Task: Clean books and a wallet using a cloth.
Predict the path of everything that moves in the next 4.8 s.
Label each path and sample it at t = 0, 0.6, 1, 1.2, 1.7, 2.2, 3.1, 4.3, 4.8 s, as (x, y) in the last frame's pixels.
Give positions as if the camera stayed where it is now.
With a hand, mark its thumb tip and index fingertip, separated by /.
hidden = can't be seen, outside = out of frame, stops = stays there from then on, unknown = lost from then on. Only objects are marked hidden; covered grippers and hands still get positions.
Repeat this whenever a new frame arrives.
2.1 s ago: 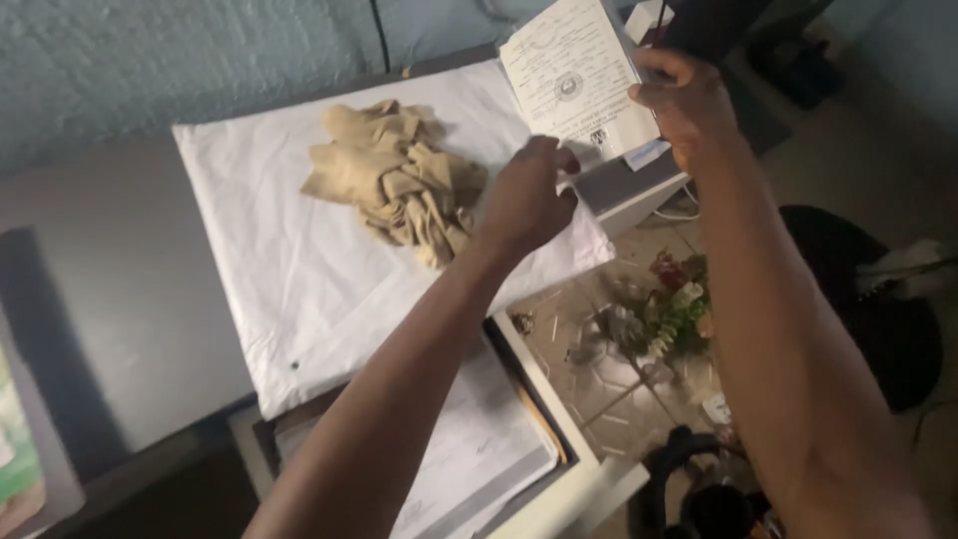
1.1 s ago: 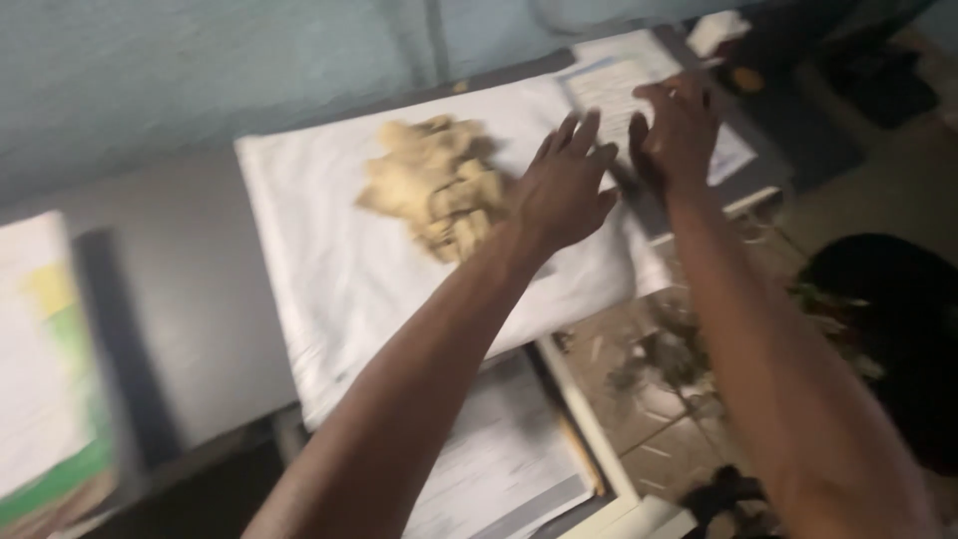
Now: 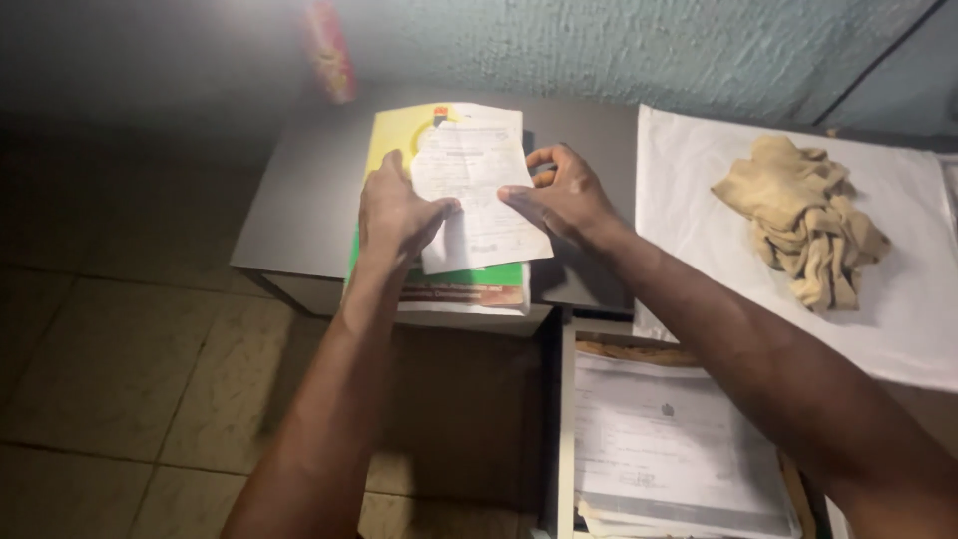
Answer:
creased white receipt: (476, 198) (696, 186) (882, 225) outside outside outside outside stops
yellow and green workbook: (442, 225) (442, 225) (442, 225) (442, 225) (442, 225) (442, 225) (442, 225) (610, 143) (752, 203)
left hand: (454, 204)/(411, 169) (646, 150)/(650, 149) (816, 167)/(812, 164) (935, 176)/(914, 185) outside outside (695, 142)/(693, 134) (577, 161)/(493, 84) (722, 220)/(661, 132)
right hand: (503, 195)/(536, 163) (739, 194)/(720, 191) (937, 251)/(902, 239) outside outside outside (772, 158)/(778, 144) (684, 139)/(680, 125) (860, 205)/(864, 186)

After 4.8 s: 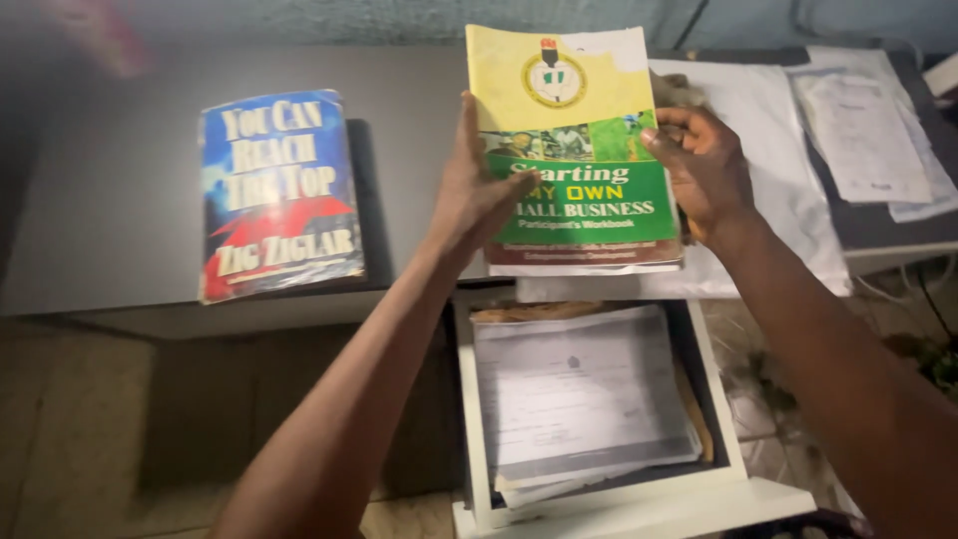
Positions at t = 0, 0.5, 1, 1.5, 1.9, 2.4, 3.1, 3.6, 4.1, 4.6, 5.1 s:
yellow and green workbook: (572, 150) (566, 180) (609, 155) (555, 183) (568, 189) (566, 199) (567, 199) (557, 197) (578, 181) (603, 180) (479, 166)
beige cloth: (677, 93) (685, 97) (528, 165) (599, 131) (549, 70) (532, 115) (573, 84) (624, 163) (701, 122) (714, 130) (723, 122)
left hand: (534, 176)/(460, 95) (541, 209)/(492, 165) (517, 199)/(519, 185) (514, 182)/(510, 195) (516, 198)/(509, 192) (510, 188)/(503, 204) (516, 195)/(509, 212) (522, 223)/(510, 206) (597, 287)/(592, 216) (531, 204)/(543, 183) (553, 268)/(563, 261)
right hand: (646, 137)/(648, 118) (693, 120)/(724, 86) (547, 209)/(573, 155) (586, 185)/(600, 147) (559, 90)/(574, 68) (553, 156)/(558, 118) (576, 114)/(588, 88) (623, 202)/(640, 174) (710, 153)/(736, 131) (716, 179)/(729, 152) (721, 157)/(752, 129)

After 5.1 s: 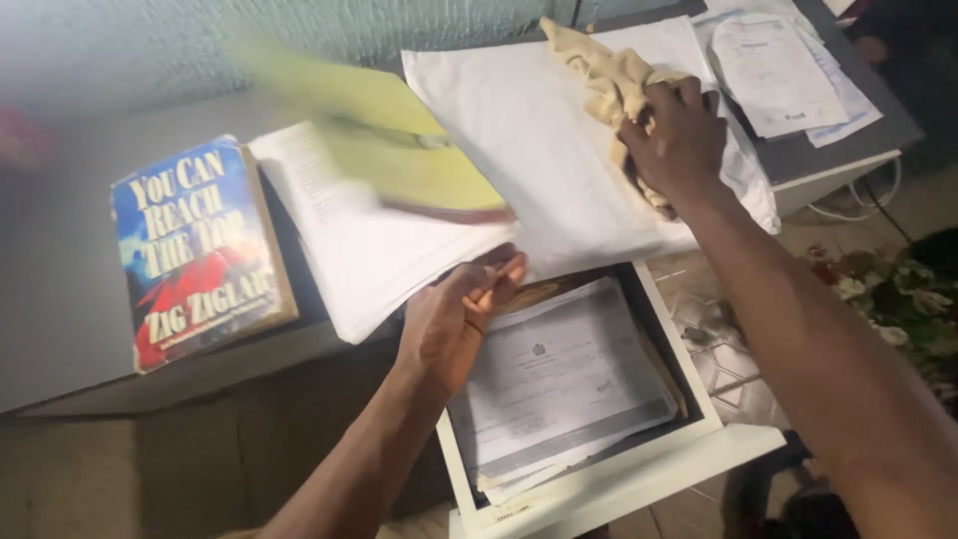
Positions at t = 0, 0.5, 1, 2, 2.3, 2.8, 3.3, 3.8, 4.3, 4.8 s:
yellow and green workbook: (392, 187) (385, 213) (468, 218) (480, 196) (474, 211) (478, 208) (475, 202) (463, 162) (477, 107) outside
beige cloth: (617, 93) (507, 138) (447, 171) (401, 190) (461, 104) (407, 175) (438, 218) (546, 52) outside outside
left hand: (481, 271)/(489, 262) (402, 263)/(348, 219) (464, 258)/(431, 223) (450, 272)/(432, 240) (454, 271)/(429, 232) (449, 262)/(435, 226) (430, 253)/(427, 239) (419, 226)/(416, 193) (440, 195)/(400, 138) (446, 153)/(399, 108)
right hand: (624, 126)/(646, 93) (519, 137)/(528, 100) (478, 148)/(488, 120) (451, 242)/(458, 207) (498, 135)/(499, 101) (448, 188)/(450, 130) (487, 268)/(487, 235) (569, 81)/(576, 55) (557, 129)/(585, 65) outside

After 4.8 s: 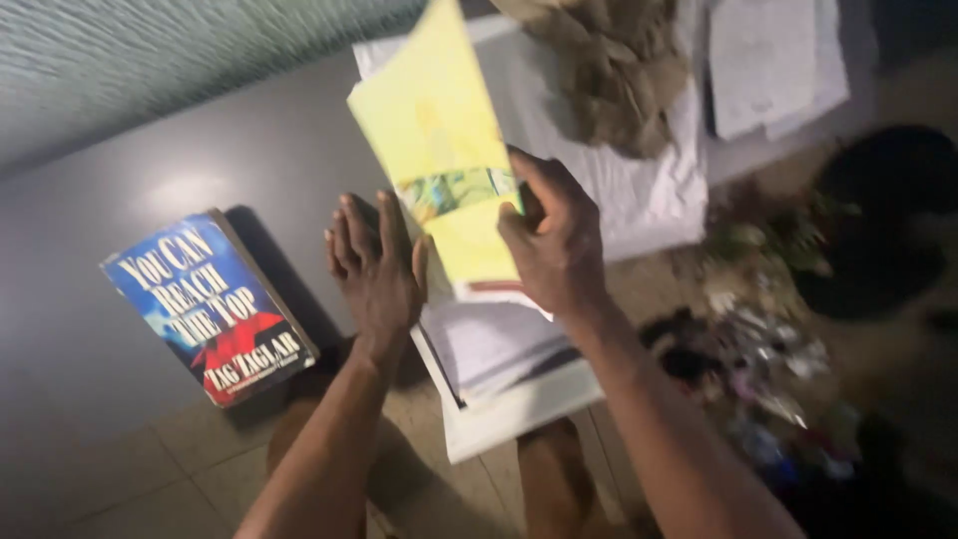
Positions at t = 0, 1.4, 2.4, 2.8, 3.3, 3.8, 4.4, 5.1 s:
yellow and green workbook: (446, 177) (407, 179) (479, 179) (490, 178) (452, 180) (392, 171) (415, 182) (425, 156)
beige cloth: (614, 63) (442, 131) (662, 204) (682, 229) (521, 211) (447, 152) (509, 48) (606, 184)
left hand: (424, 239)/(381, 198) (375, 198)/(385, 194) (588, 190)/(508, 126) (567, 208)/(529, 150) (366, 242)/(388, 235) (384, 277)/(393, 251) (388, 285)/(396, 235) (394, 234)/(365, 218)
right hand: (507, 206)/(508, 149) (458, 142)/(500, 94) (704, 212)/(712, 184) (719, 233)/(738, 211) (538, 206)/(551, 168) (441, 202)/(422, 142) (501, 57)/(512, 6) (520, 229)/(543, 200)

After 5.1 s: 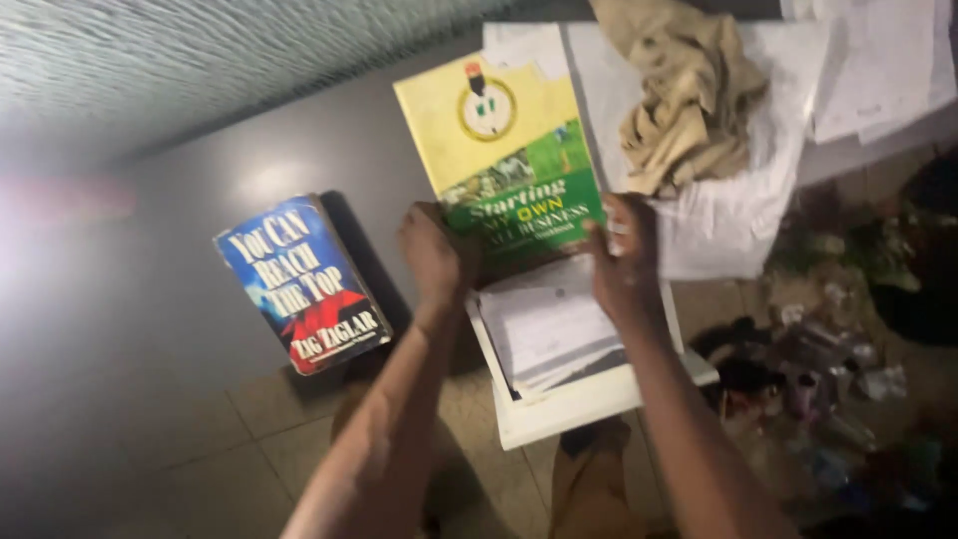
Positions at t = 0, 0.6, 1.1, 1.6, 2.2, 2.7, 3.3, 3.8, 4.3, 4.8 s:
yellow and green workbook: (501, 157) (567, 342) (577, 361) (582, 342) (580, 343) (565, 348) stops
blue Zig Ziglar paperback: (299, 281) (299, 281) (299, 281) (299, 281) (299, 281) (299, 281) (299, 281) (299, 281) (304, 304) (312, 303)
large white padded envelope: (659, 157) (659, 157) (659, 157) (659, 157) (659, 157) (659, 157) (659, 157) (659, 157) (626, 176) (554, 169)
left hand: (465, 228)/(441, 213) (506, 339)/(510, 316) (540, 326)/(536, 311) (521, 329)/(512, 324) (525, 351)/(520, 318) (501, 397)/(510, 388) (504, 384)/(506, 367) (393, 323)/(396, 313) (303, 312)/(233, 313) (321, 320)/(269, 330)
right hand: (585, 227)/(608, 199) (685, 301)/(676, 258) (646, 357)/(650, 329) (651, 351)/(658, 318) (608, 360)/(635, 320) (560, 412)/(560, 401) (524, 410)/(516, 396) (472, 291)/(468, 280) (542, 224)/(599, 173) (474, 233)/(511, 157)

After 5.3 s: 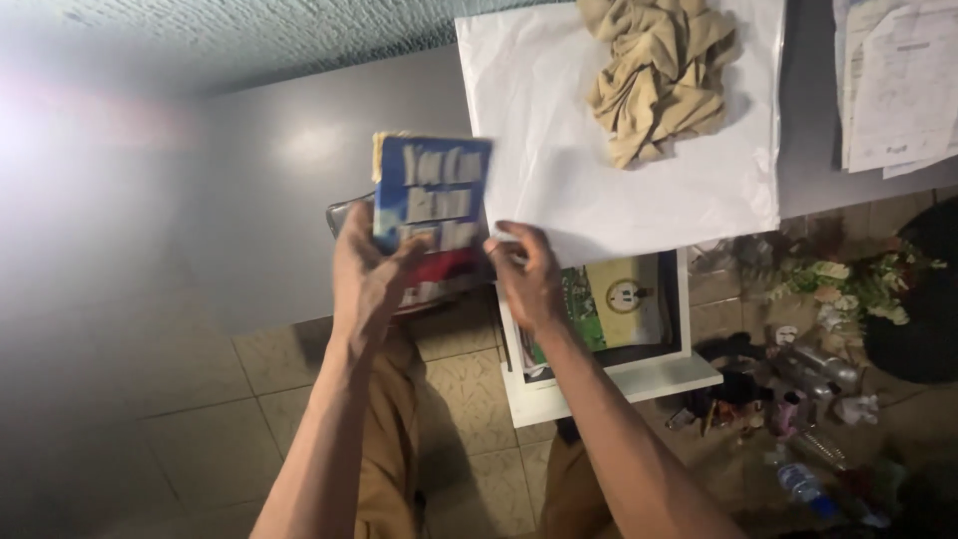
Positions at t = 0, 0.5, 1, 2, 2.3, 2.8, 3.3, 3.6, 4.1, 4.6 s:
beige cloth: (659, 75) (653, 76) (621, 132) (567, 128) (604, 124) (581, 140) (680, 117) (793, 179) (629, 98) (691, 181)
blue Zig Ziglar paperback: (431, 217) (557, 176) (539, 161) (555, 163) (543, 160) (547, 155) (601, 102) (625, 155) (654, 178) (621, 174)
left hand: (424, 236)/(395, 213) (536, 182)/(537, 178) (523, 175)/(531, 175) (525, 188)/(531, 183) (532, 176)/(536, 169) (529, 176)/(540, 169) (592, 142)/(590, 132) (616, 195)/(635, 178) (566, 189)/(573, 171) (573, 197)/(579, 158)
right hand: (487, 249)/(496, 229) (656, 102)/(703, 7) (602, 181)/(648, 117) (536, 161)/(530, 113) (576, 144)/(595, 94) (554, 184)/(558, 121) (687, 98)/(704, 59) (838, 154)/(857, 140) (599, 134)/(634, 90) (670, 213)/(700, 169)

